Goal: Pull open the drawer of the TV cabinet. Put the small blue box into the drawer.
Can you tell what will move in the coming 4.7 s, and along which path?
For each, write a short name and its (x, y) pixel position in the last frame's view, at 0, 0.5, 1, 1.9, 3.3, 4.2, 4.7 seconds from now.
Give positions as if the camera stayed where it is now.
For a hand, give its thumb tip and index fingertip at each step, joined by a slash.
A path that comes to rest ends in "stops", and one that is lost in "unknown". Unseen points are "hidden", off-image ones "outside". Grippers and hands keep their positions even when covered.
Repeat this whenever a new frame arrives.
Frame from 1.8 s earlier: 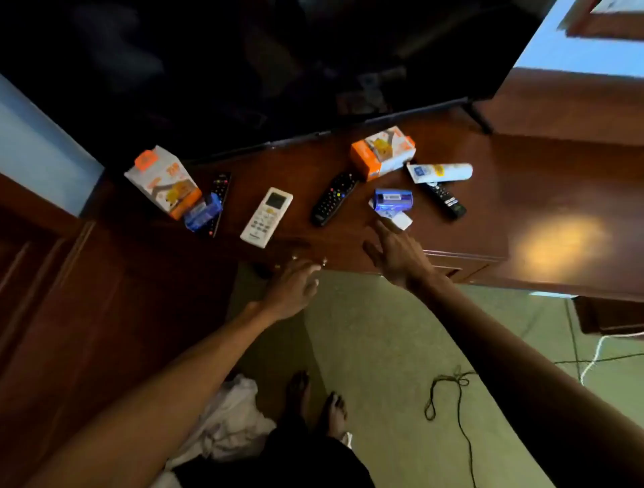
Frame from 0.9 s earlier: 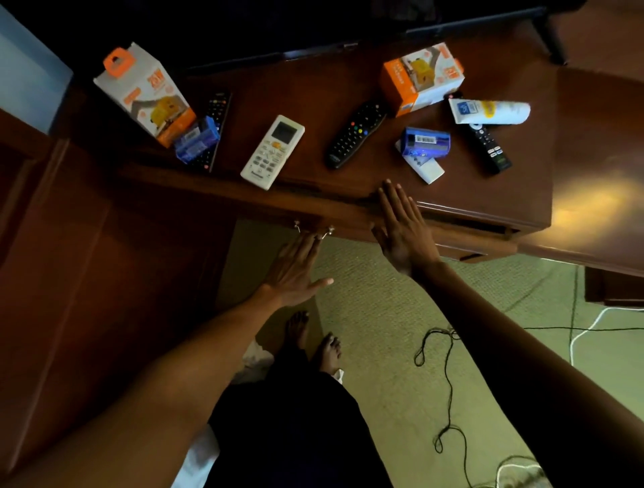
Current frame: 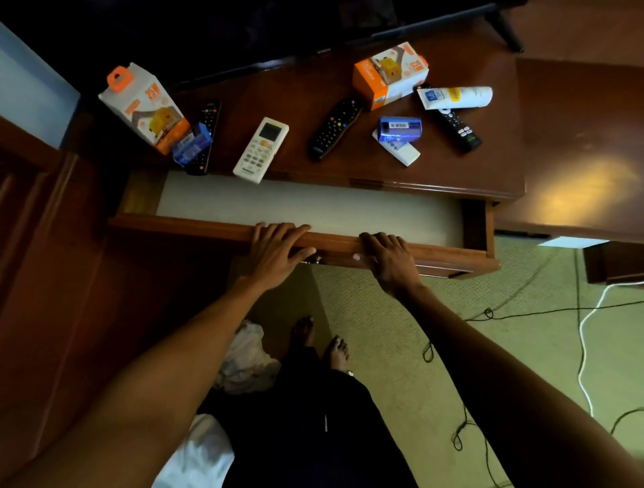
wooden cabinet drawer: (312, 223) (305, 246) (304, 252) (316, 259) stops
small blue box: (191, 145) (191, 145) (191, 145) (199, 138) (192, 230) (172, 265) (115, 265)
small blue box: (399, 129) (399, 129) (399, 129) (399, 129) (256, 222) (215, 265) (177, 269)
left hand: (311, 248)/(306, 227) (304, 316)/(300, 287) (301, 328)/(301, 305) (203, 152)/(200, 122) (209, 235)/(203, 211) (167, 278)/(182, 244) (131, 244)/(120, 216)
right hand: (357, 253)/(363, 238) (357, 324)/(360, 296) (352, 333)/(357, 298) (276, 145)/(281, 143) (239, 235)/(253, 212) (210, 284)/(218, 248) (178, 284)/(184, 252)

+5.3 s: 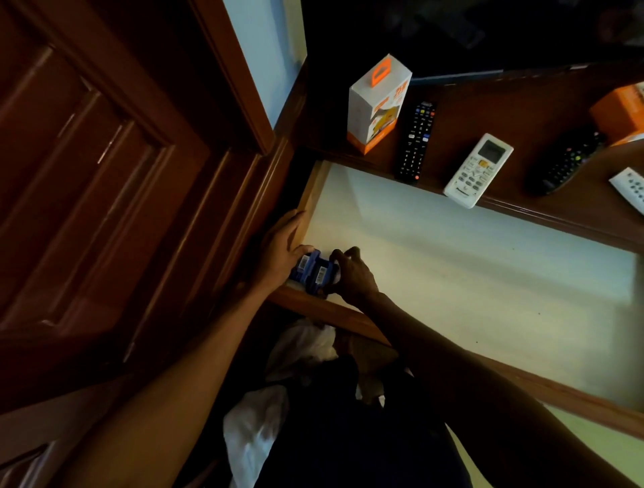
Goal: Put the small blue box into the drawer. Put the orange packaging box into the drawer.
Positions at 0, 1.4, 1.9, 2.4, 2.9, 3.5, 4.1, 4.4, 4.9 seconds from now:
orange and white charger box: (377, 105) (386, 102) (623, 68) outside outside (530, 90) (363, 251) (378, 267) (359, 276)
orange and white charger box: (621, 114) (621, 114) (632, 112) (596, 124) (621, 111) (575, 83) (408, 257) (415, 282) (396, 291)
left hand: (312, 246)/(302, 210) (392, 106)/(388, 52) outside outside outside (545, 46)/outside (364, 230)/(370, 199) (377, 251)/(386, 226) (353, 261)/(370, 243)
right hand: (324, 291)/(332, 258) (482, 129)/(485, 126) outside outside outside outside (432, 254)/(440, 210) (434, 278)/(448, 244) (411, 282)/(415, 259)

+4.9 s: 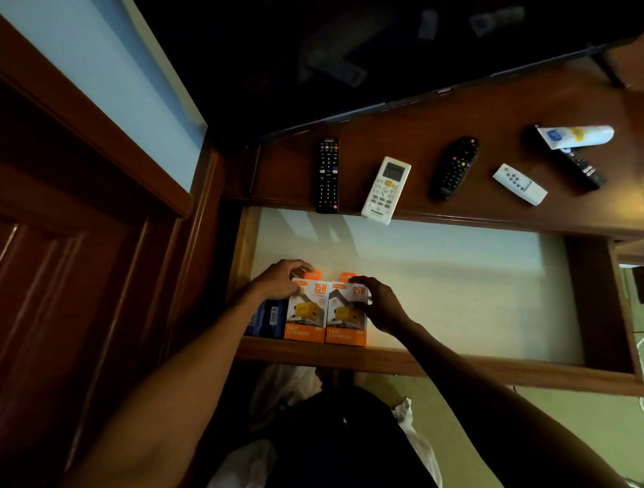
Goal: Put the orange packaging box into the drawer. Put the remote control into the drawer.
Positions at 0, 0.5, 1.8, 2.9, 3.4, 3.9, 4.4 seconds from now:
orange and white charger box: (307, 309) (307, 311) (327, 306) stops
black rectangular remote: (328, 175) (328, 175) (370, 260) (382, 298) (376, 308) stops
white remote with display: (386, 189) (386, 189) (426, 265) (431, 296) (397, 315) stops
left hand: (298, 296)/(310, 275) (308, 300)/(311, 278) (390, 254)/(384, 209) (397, 298)/(392, 264) (385, 302)/(378, 273) (411, 253)/(413, 239) (489, 161)/(476, 123)
right hand: (354, 303)/(353, 280) (344, 307)/(349, 285) (415, 277)/(426, 225) (442, 311)/(440, 263) (403, 328)/(404, 282) (425, 283)/(432, 261) (514, 185)/(527, 147)

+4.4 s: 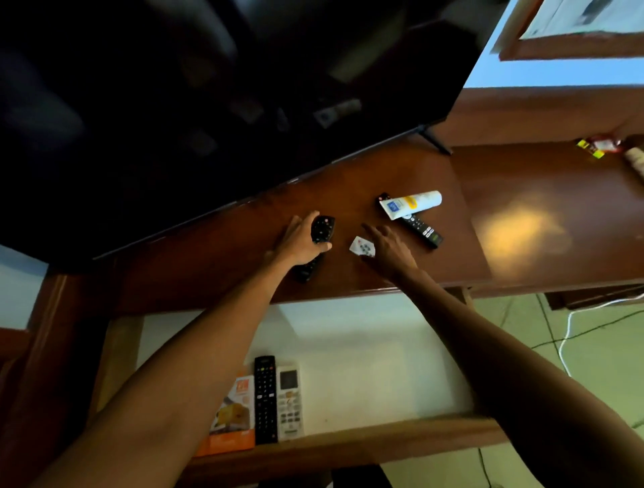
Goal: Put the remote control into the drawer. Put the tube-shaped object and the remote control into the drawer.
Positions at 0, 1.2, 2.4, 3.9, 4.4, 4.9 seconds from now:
black rounded remote: (316, 246) (325, 374) (316, 391) (317, 399) stops
small white remote: (365, 249) (362, 363) (336, 398) stops
white lotion tube: (411, 203) (411, 203) (411, 203) (405, 180) (355, 240) (350, 365)
black remote with silver ring: (419, 226) (419, 226) (419, 226) (419, 226) (406, 230) (414, 356)
left hand: (330, 245)/(317, 211) (338, 379)/(329, 336) (323, 392)/(315, 347) (415, 186)/(419, 152) (376, 232)/(367, 195) (369, 356)/(362, 322)
right hand: (361, 260)/(366, 224) (354, 372)/(361, 344) (346, 415)/(337, 373) (435, 216)/(438, 203) (410, 246)/(408, 229) (411, 373)/(411, 347)

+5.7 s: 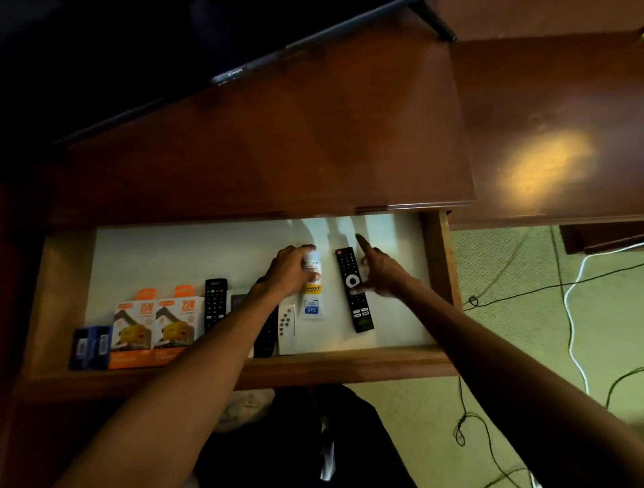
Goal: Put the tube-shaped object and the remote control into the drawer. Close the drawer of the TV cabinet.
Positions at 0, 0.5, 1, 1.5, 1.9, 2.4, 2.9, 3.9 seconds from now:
wooden cabinet drawer: (252, 300) (252, 300) (252, 300) (252, 300) (260, 292) (256, 287) (257, 256) (265, 228)
white lotion tube: (312, 286) (309, 310) (309, 319) (301, 319) (301, 319) (301, 319) (301, 319) hidden
black remote with silver ring: (354, 289) (344, 307) (330, 308) (317, 312) (317, 312) (317, 312) (317, 312) hidden
left hand: (318, 278)/(311, 248) (312, 304)/(308, 273) (317, 312)/(311, 283) (280, 306)/(279, 286) (208, 422)/(218, 361) (195, 398)/(206, 340) (201, 307)/(182, 234) (205, 226)/(182, 188)
right hand: (350, 296)/(359, 235) (349, 317)/(343, 261) (333, 319)/(332, 262) (322, 309)/(337, 284) (291, 397)/(300, 354) (281, 396)/(292, 340) (280, 307)/(297, 226) (295, 221)/(310, 187)

